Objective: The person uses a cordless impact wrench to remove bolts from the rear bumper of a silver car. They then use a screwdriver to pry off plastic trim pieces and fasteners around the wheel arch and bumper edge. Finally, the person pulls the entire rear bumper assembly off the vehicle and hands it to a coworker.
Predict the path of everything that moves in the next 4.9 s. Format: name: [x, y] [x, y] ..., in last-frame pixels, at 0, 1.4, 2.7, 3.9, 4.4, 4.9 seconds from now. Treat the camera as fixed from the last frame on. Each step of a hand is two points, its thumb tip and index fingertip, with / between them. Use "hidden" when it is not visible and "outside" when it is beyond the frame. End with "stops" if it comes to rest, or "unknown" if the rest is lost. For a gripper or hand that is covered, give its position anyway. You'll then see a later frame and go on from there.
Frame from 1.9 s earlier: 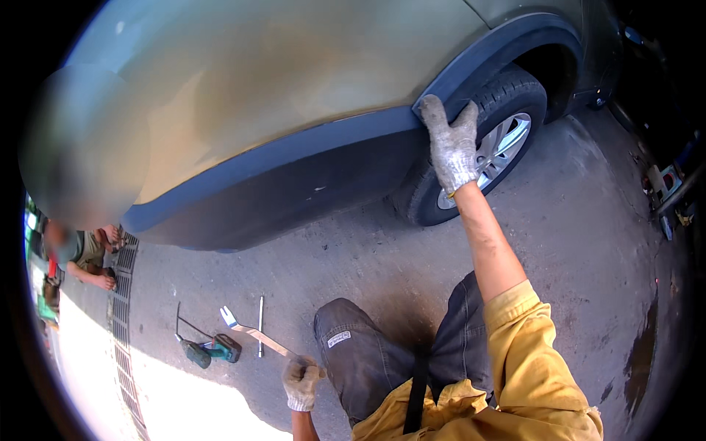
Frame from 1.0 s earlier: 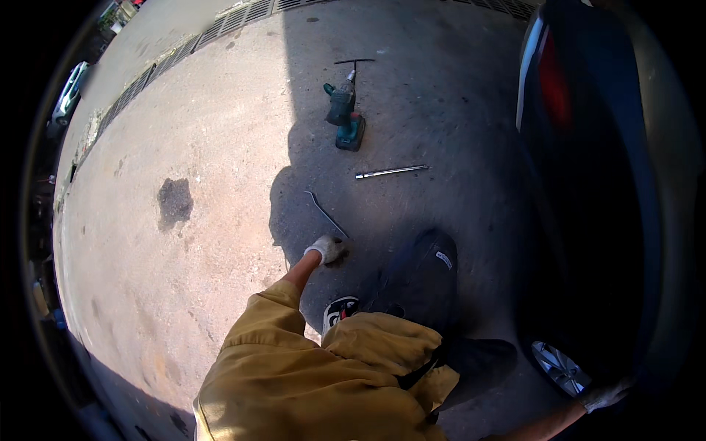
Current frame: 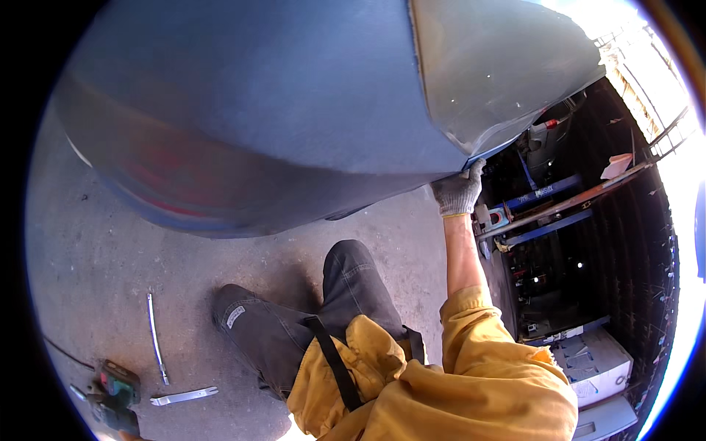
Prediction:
long green-handled screwdriver: hidden [343, 271] [390, 163] [395, 151] [379, 151] [381, 150]
left hand: [95, 388]/[86, 384] [400, 258]/[380, 260] [472, 143]/[508, 143] [473, 143]/[502, 145] [459, 150]/[476, 150] [453, 151]/[473, 149]
right hand: [484, 160]/[462, 142] [383, 251]/[366, 238] [426, 191]/[429, 186] [441, 173]/[436, 163] [426, 184]/[419, 165] [424, 184]/[418, 166]

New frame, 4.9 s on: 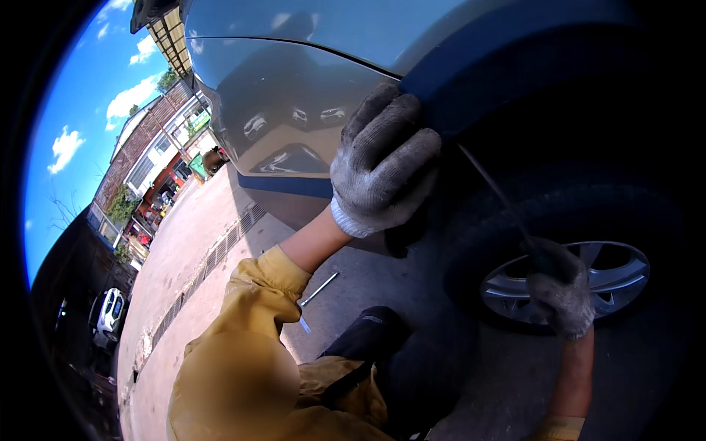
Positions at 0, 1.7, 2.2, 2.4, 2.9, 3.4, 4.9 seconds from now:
long green-handled screwdriver: [516, 220] [490, 225] [488, 226] [501, 222] [509, 223] [512, 223] [553, 232]
left hand: [424, 164]/[432, 140] [393, 165]/[399, 142] [391, 160]/[401, 136] [392, 155]/[402, 127] [403, 159]/[429, 159] [411, 161]/[431, 143] [454, 141]/[483, 132]
right hand: [532, 278]/[535, 240] [514, 276]/[530, 246] [528, 274]/[531, 264] [535, 278]/[549, 255] [548, 284]/[563, 250] [560, 289]/[570, 259] [572, 288]/[581, 258]

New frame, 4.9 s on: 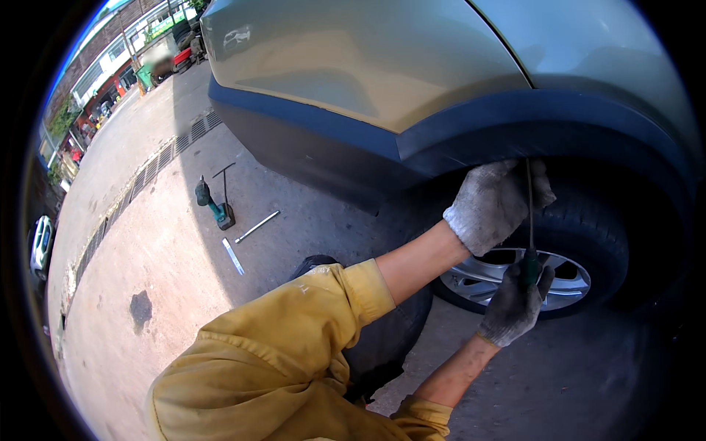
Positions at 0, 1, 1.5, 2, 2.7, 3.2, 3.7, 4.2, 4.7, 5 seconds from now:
long green-handled screwdriver: [531, 237] [549, 265] [427, 319] [352, 291] hidden hidden hidden [358, 293] [349, 307] [347, 298]
dark plastic wheel arch trim: [574, 121] [574, 121] [574, 121] [574, 121] [545, 167] [558, 170] [557, 136] [519, 90] stops
left hand: [514, 149]/[538, 154] [544, 188]/[562, 194] [455, 239]/[463, 253] [338, 226]/[341, 229] [366, 273]/[364, 273] [368, 277]/[364, 278] [367, 277]/[361, 276] [345, 261]/[352, 261] [361, 281]/[356, 281] [360, 271]/[354, 270]
right hand: [537, 287]/[546, 264] [553, 304]/[550, 284] [439, 332]/[430, 327] [473, 174]/[493, 169] [511, 186]/[517, 175] [514, 209]/[521, 198] [473, 183]/[488, 181] [418, 420]/[417, 420] [395, 405]/[395, 404] [414, 393]/[411, 393]

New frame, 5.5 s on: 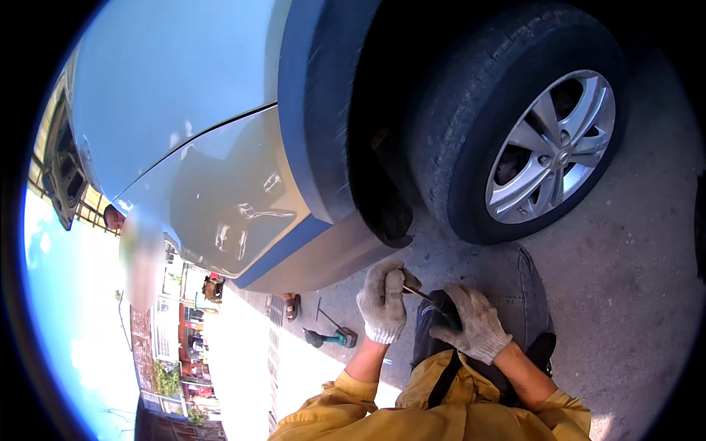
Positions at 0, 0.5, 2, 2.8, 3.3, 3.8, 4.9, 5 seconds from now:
long green-handled screwdriver: [430, 300] [451, 265] [510, 24] [514, 21] [524, 22] [515, 18] [528, 19] [526, 22]
left hand: [399, 269]/[401, 263] [354, 187]/[270, 173] [357, 221]/[252, 191] [357, 221]/[253, 191] [356, 221]/[253, 192] [353, 219]/[252, 194] [351, 215]/[263, 194] [350, 216]/[261, 194]
right hand: [447, 318]/[457, 290] [457, 301]/[461, 284] [534, 85]/[532, 63] [535, 82]/[541, 49] [549, 73]/[537, 36] [558, 76]/[527, 41] [571, 86]/[548, 52] [555, 79]/[557, 44]

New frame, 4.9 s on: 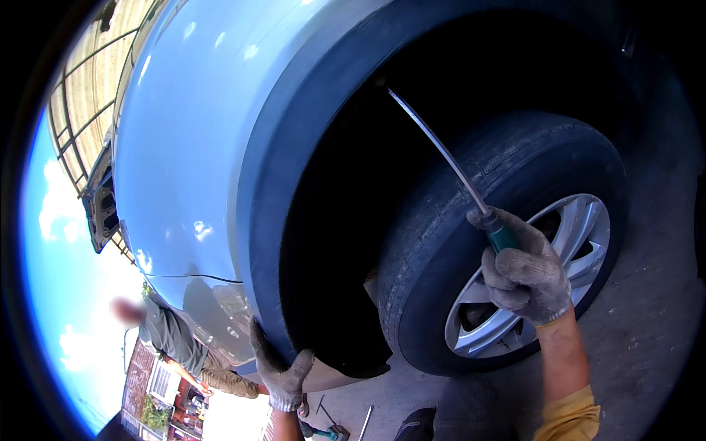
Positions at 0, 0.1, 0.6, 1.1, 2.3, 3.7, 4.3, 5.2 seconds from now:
long green-handled screwdriver: [463, 179] [467, 178] [465, 187] [456, 197] [470, 179] [470, 180] [471, 182] [457, 192]
right hand: [506, 252]/[488, 211] [500, 238]/[500, 196] [489, 246]/[492, 208] [490, 263]/[485, 212] [488, 256]/[503, 208] [523, 255]/[497, 216] [531, 243]/[492, 213] [490, 258]/[507, 218]

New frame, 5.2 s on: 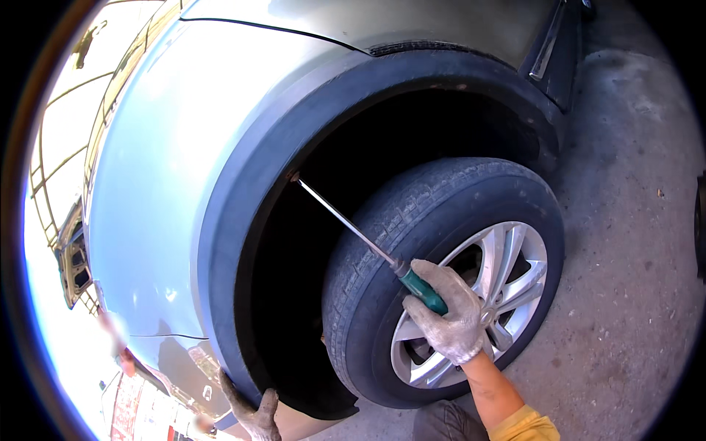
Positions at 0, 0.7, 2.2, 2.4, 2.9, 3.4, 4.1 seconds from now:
long green-handled screwdriver: [375, 248] [383, 246] [382, 246] [387, 239] [398, 230] [390, 244] [444, 300]
small rusty screw: [295, 176] [296, 175] [306, 176] [314, 174] [322, 164] [312, 170] [327, 187]
left hand: [275, 395]/[223, 370] [276, 396]/[224, 368] [273, 395]/[225, 367] [278, 388]/[233, 366] [267, 415]/[232, 390] [320, 221]/[324, 193] [320, 181]/[342, 200]
right hand: [414, 298]/[420, 263] [433, 292]/[433, 259] [451, 272]/[426, 279] [452, 284]/[449, 271] [463, 297]/[473, 282] [446, 310]/[453, 273] [484, 368]/[491, 331]

